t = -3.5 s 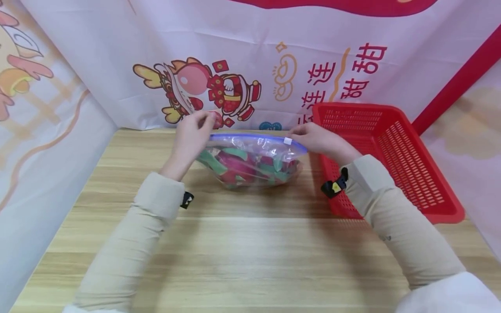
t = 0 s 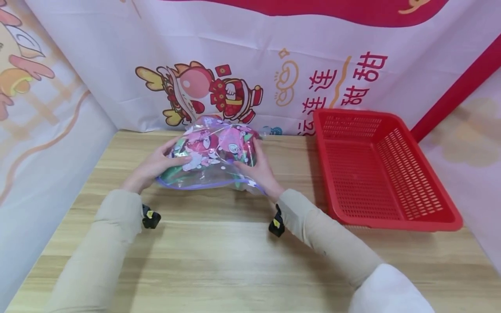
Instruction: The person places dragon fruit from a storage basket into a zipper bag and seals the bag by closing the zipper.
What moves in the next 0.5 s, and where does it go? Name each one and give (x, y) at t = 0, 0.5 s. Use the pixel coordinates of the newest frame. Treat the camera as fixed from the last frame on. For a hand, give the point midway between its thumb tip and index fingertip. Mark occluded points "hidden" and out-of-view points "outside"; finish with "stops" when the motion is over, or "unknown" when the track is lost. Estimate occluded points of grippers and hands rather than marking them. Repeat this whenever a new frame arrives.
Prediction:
clear zipper bag with dragon fruit: (210, 155) (186, 158)
left hand: (183, 146) (158, 150)
right hand: (241, 148) (216, 149)

